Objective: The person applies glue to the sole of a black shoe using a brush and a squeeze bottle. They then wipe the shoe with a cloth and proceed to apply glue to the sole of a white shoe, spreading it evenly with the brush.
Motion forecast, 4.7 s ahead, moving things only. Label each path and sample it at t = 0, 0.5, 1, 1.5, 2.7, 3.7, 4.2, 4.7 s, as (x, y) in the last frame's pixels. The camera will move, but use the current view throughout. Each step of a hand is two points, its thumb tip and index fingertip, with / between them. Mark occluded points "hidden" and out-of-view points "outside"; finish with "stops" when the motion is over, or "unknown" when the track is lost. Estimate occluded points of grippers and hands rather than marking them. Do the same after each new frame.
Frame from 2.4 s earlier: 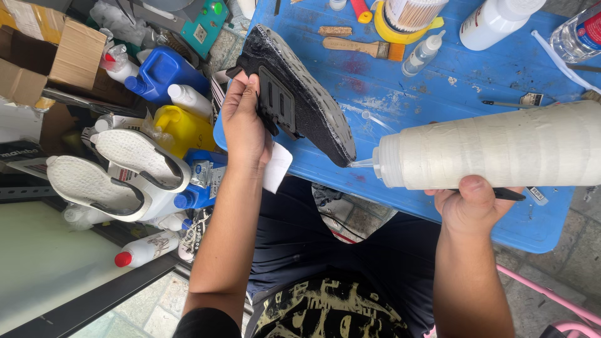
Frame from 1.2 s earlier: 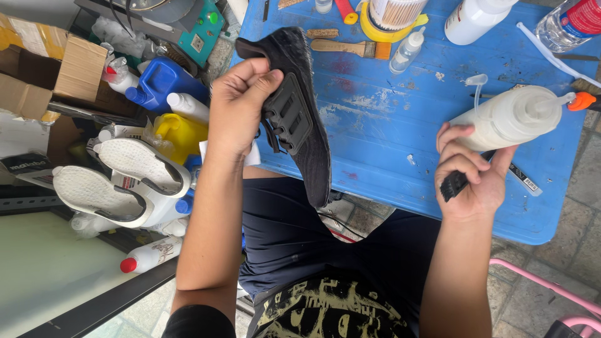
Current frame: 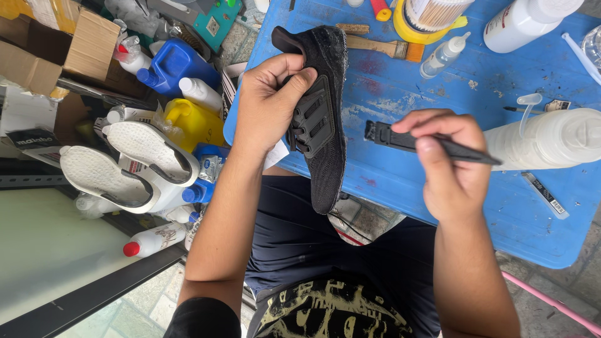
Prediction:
black knit shoe: (319, 113) (323, 115) (322, 108) (321, 108) (324, 93) (319, 94) (314, 91) (312, 93)
black glue brush: (427, 144) (407, 160) (418, 178) (420, 191) (426, 199) (385, 201) (416, 186) (413, 181)
left hand: (312, 73)/(316, 73) (317, 71)/(318, 76) (313, 64)/(315, 63) (308, 57)/(311, 60) (289, 29)/(285, 34) (280, 31)/(274, 44) (281, 29)/(276, 41) (278, 35)/(276, 39)
right hand: (419, 138)/(421, 128) (391, 165)/(396, 147) (407, 183)/(410, 168) (410, 195)/(411, 179) (426, 206)/(436, 191) (372, 199)/(391, 200) (405, 182)/(422, 178) (418, 189)/(430, 173)

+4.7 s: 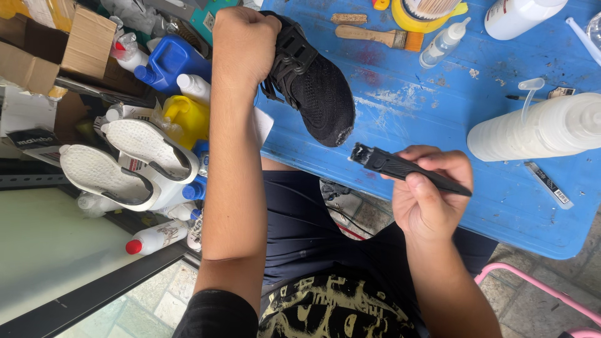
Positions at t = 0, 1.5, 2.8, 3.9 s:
black knit shoe: (308, 83) (285, 95) (167, 150) (162, 108)
black glue brush: (408, 170) (377, 208) (241, 200) (216, 135)
left hand: (273, 23)/(271, 28) (247, 48)/(259, 37) (192, 195)/(161, 186) (176, 178)/(161, 169)
right hand: (414, 177)/(426, 161) (362, 211)/(368, 199) (219, 190)/(207, 175) (192, 130)/(209, 132)

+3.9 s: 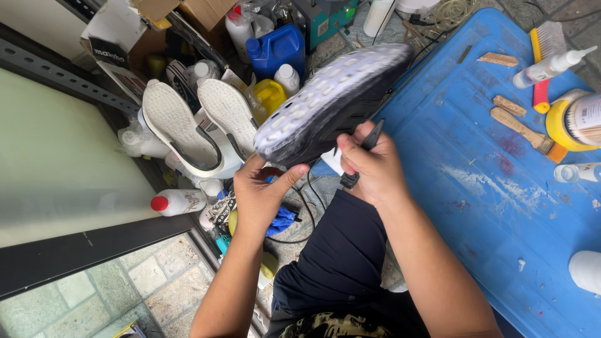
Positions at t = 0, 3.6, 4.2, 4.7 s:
black glue brush: (362, 153) (417, 118) (424, 154) (517, 286)
white shoe sole with black heel trim: (228, 113) (228, 113) (228, 113) (237, 128)
left hand: (302, 170)/(288, 153) outside (262, 163)/(255, 159) (248, 159)/(252, 153)
right hand: (343, 137)/(356, 147) (447, 91)/(413, 90) (488, 143)/(431, 134) (576, 307)/(516, 281)

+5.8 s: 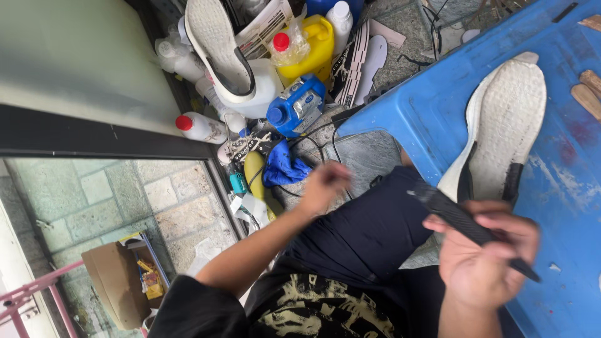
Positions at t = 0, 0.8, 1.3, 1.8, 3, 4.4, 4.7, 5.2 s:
black glue brush: (471, 230) (404, 180) (377, 176) (358, 177) (385, 206) (504, 203) (502, 235) outside
white shoe sole with black heel trim: (498, 131) (498, 131) (498, 131) (498, 131) (498, 131) (482, 147) (505, 159) (576, 250)
blue and grey cloth: (285, 167) (285, 167) (289, 156) (323, 175) (324, 194) (324, 171) stops
left hand: (346, 183)/(345, 173) (288, 147)/(266, 136) (287, 156)/(290, 157) (310, 176)/(320, 152) (330, 210)/(314, 199) (358, 139)/(356, 125) (558, 114)/(557, 77) (588, 248)/outside
right hand: (514, 252)/(488, 223) (412, 183)/(407, 167) (380, 178)/(377, 165) (356, 177)/(352, 165) (379, 207)/(372, 196) (477, 197)/(495, 183) (478, 235)/(504, 203) (588, 248)/outside

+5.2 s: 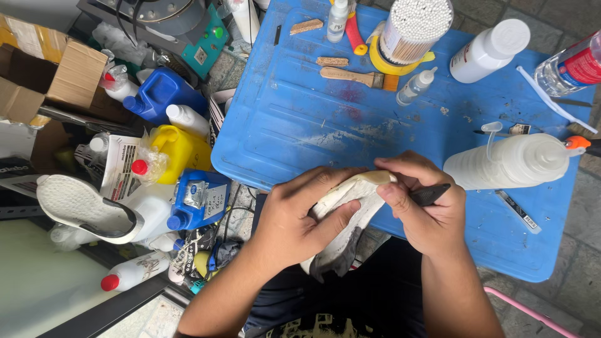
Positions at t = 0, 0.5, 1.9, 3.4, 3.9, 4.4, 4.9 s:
black glue brush: (424, 195) (418, 189) (379, 188) (390, 175) (388, 194) (389, 194) (392, 202)
white shoe sole with black heel trim: (346, 218) (351, 199) (325, 162) (329, 157) (333, 187) (341, 208) (342, 217)
blue and grey cloth: (225, 253) (225, 253) (225, 253) (196, 236) (278, 154) (313, 173) (320, 171)
left hand: (356, 206)/(354, 170) (366, 204)/(363, 184) (293, 139)/(297, 125) (157, 239)/(173, 220) (278, 200)/(265, 167) (308, 195)/(302, 174) (319, 194)/(314, 177)
right hand: (382, 188)/(383, 162) (384, 186)/(382, 170) (353, 192)/(352, 163) (362, 178)/(358, 151) (356, 204)/(351, 172) (359, 207)/(356, 186) (361, 217)/(357, 189)

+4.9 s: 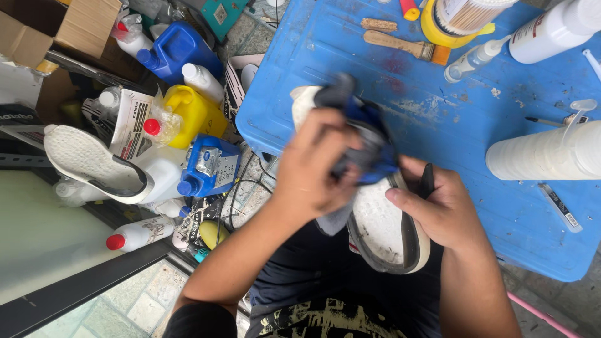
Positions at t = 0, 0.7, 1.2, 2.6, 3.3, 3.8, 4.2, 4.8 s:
black glue brush: (425, 182) (442, 168) (441, 163) (438, 180) (467, 180) (480, 185) (471, 195) (455, 202)
white shoe sole with black heel trim: (371, 192) (379, 141) (373, 130) (375, 174) (395, 170) (410, 162) (405, 169) (396, 200)
blue and grey cloth: (355, 141) (362, 159) (376, 199) (351, 98) (228, 122) (319, 87) (311, 97) (311, 97)
left hand: (353, 164)/(354, 143) (344, 170)/(355, 140) (360, 213)/(372, 202) (333, 114)/(337, 105) (237, 118)/(224, 96) (325, 116)/(321, 84) (370, 110)/(374, 97) (421, 188)/(423, 133)
right hand: (390, 194)/(387, 166) (403, 173)/(405, 133) (398, 162)/(409, 120) (404, 192)/(395, 159) (435, 192)/(423, 157) (455, 196)/(440, 158) (447, 204)/(438, 166) (426, 212)/(414, 179)

